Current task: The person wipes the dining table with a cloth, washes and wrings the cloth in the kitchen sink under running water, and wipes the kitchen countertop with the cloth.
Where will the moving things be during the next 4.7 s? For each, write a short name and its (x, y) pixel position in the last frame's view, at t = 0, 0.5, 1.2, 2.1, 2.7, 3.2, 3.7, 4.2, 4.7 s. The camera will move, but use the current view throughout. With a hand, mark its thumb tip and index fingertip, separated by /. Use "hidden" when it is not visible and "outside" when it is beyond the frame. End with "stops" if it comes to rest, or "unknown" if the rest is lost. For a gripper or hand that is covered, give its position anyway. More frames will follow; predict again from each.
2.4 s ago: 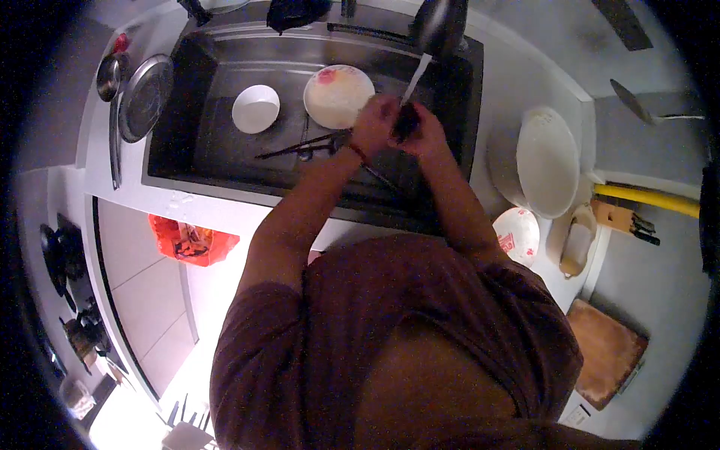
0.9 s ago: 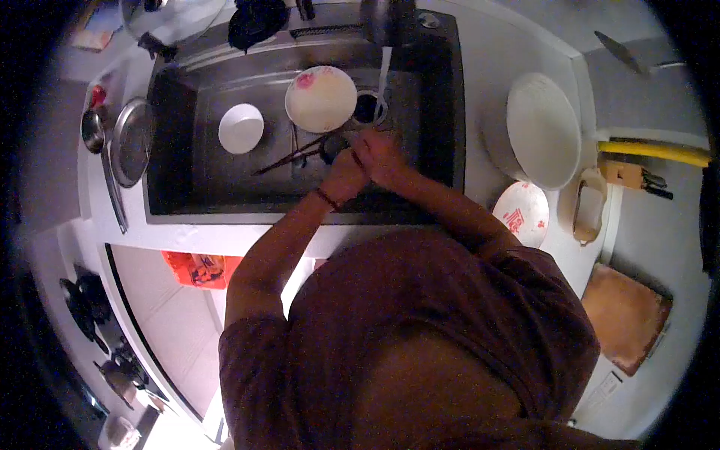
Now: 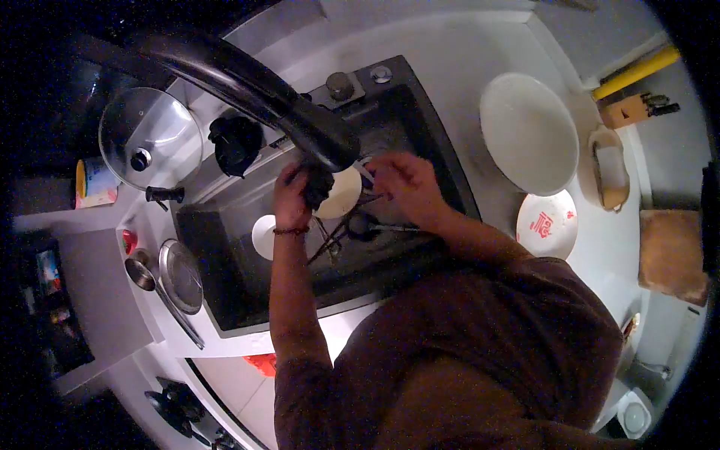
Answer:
dark grey cloth: (316, 186) hidden hidden hidden (331, 115) (328, 140) (348, 235) (357, 239) (365, 241)
round metal faucet knob: (339, 84) (334, 84) hidden hidden hidden hidden hidden hidden (320, 161)
left hand: (301, 169)/(310, 156) (350, 99)/(346, 87) (345, 93)/(345, 87) (343, 102)/(342, 93) (337, 116)/(329, 93) (332, 134)/(317, 119) (346, 226)/(331, 214) (348, 237)/(341, 237) (373, 222)/(371, 213)
right hand: (374, 177)/(369, 159) (339, 99)/(329, 74) (343, 104)/(337, 91) (337, 97)/(340, 93) (326, 101)/(322, 95) (342, 77)/(333, 88) (368, 210)/(366, 221) (344, 224)/(338, 231) (340, 247)/(338, 236)

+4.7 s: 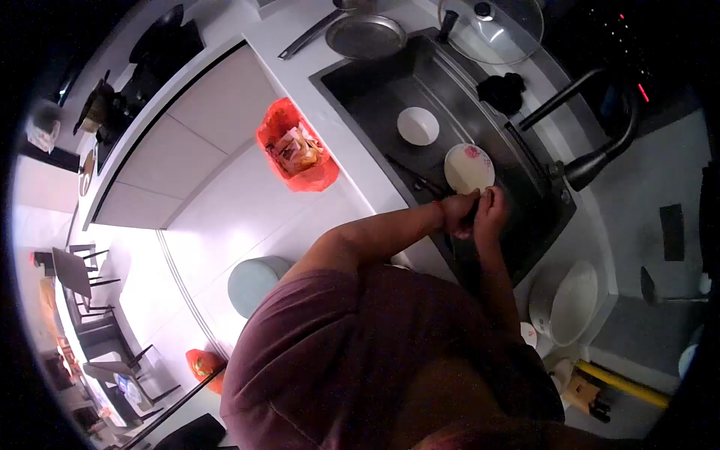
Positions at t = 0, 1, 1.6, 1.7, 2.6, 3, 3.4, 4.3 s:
dark grey cloth: (472, 211) (190, 207) (143, 175) (137, 188) (105, 248) (90, 249) (82, 248) (79, 208)
left hand: (483, 214)/(482, 212) (184, 217)/(187, 210) (136, 192)/(139, 190) (133, 205)/(136, 204) (107, 264)/(110, 264) (92, 264)/(94, 264) (84, 259)/(87, 259) (81, 217)/(79, 210)
right hand: (484, 191)/(487, 188) (181, 177)/(180, 183) (140, 156)/(144, 157) (133, 170)/(136, 172) (99, 239)/(101, 242) (83, 242)/(85, 245) (75, 241)/(78, 242) (82, 219)/(80, 209)

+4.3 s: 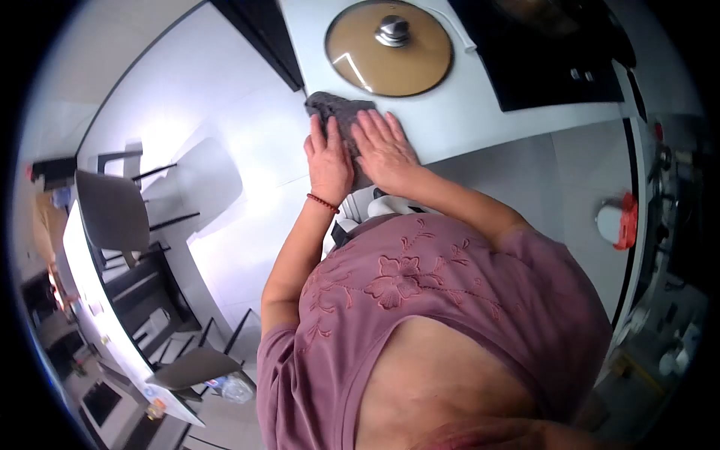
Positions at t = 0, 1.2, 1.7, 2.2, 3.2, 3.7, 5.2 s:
dark grey cloth: (341, 118) (382, 58) (373, 84) (385, 83) (406, 54) (552, 41) (444, 38)
amber glass pot lid: (389, 47) (389, 47) (389, 47) (389, 47) outside outside outside
left hand: (342, 146)/(334, 121) (384, 75)/(381, 52) (378, 121)/(376, 101) (368, 82)/(364, 67) (373, 25)/(387, 32) (534, 3)/(539, 22) (435, 13)/(434, 12)
right hand: (362, 157)/(358, 126) (393, 79)/(400, 56) (388, 120)/(384, 104) (388, 49)/(385, 44) outside unknown

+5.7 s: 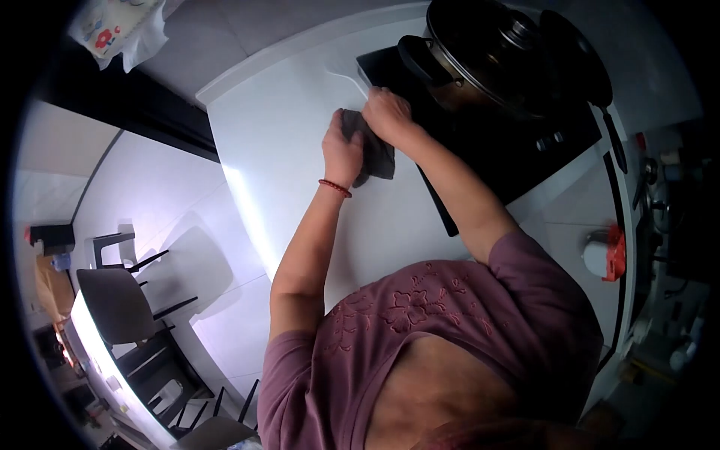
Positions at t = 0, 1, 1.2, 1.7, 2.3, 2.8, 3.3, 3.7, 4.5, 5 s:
dark grey cloth: (369, 148) (525, 164) (512, 153) (496, 153) (449, 179) (397, 132) (360, 69) (373, 35) (325, 65) (357, 175)
white plastic rice paddle: (351, 79) (510, 74) (510, 59) (499, 50) (510, 56) stops
left hand: (359, 135)/(342, 112) (522, 142)/(527, 103) (521, 131)/(527, 90) (503, 129)/(506, 92) (450, 162)/(458, 143) (388, 151)/(389, 122) (359, 83)/(363, 70) (368, 54)/(376, 36) (334, 86)/(332, 68) (359, 207)/(368, 178)
right hand: (371, 105)/(373, 98) (557, 115)/(530, 120) (563, 94)/(537, 90) (551, 107)/(558, 86) (456, 185)/(461, 160) (415, 168)/(424, 137) (360, 95)/(365, 78) (367, 43)/(379, 31) (340, 83)/(335, 64) (376, 195)/(372, 176)

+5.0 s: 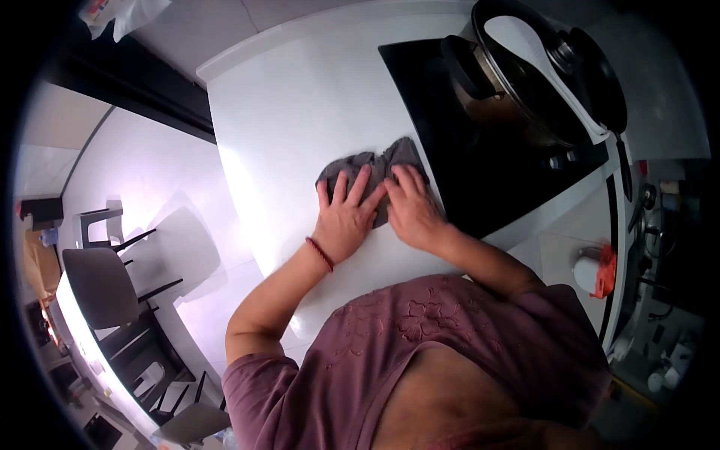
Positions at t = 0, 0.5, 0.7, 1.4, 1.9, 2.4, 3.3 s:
dark grey cloth: (372, 177) (369, 60) (389, 30) (257, 66) (355, 91) (358, 177) (247, 143)
left hand: (370, 211)/(384, 181) (360, 67)/(370, 56) (387, 52)/(395, 37) (258, 90)/(256, 71) (360, 125)/(362, 99) (362, 225)/(362, 192) (262, 181)/(246, 155)
right hand: (390, 200)/(389, 179) (376, 66)/(375, 61) (392, 41)/(397, 33) (258, 85)/(259, 69) (370, 115)/(373, 94) (370, 203)/(369, 180) (263, 164)/(248, 144)

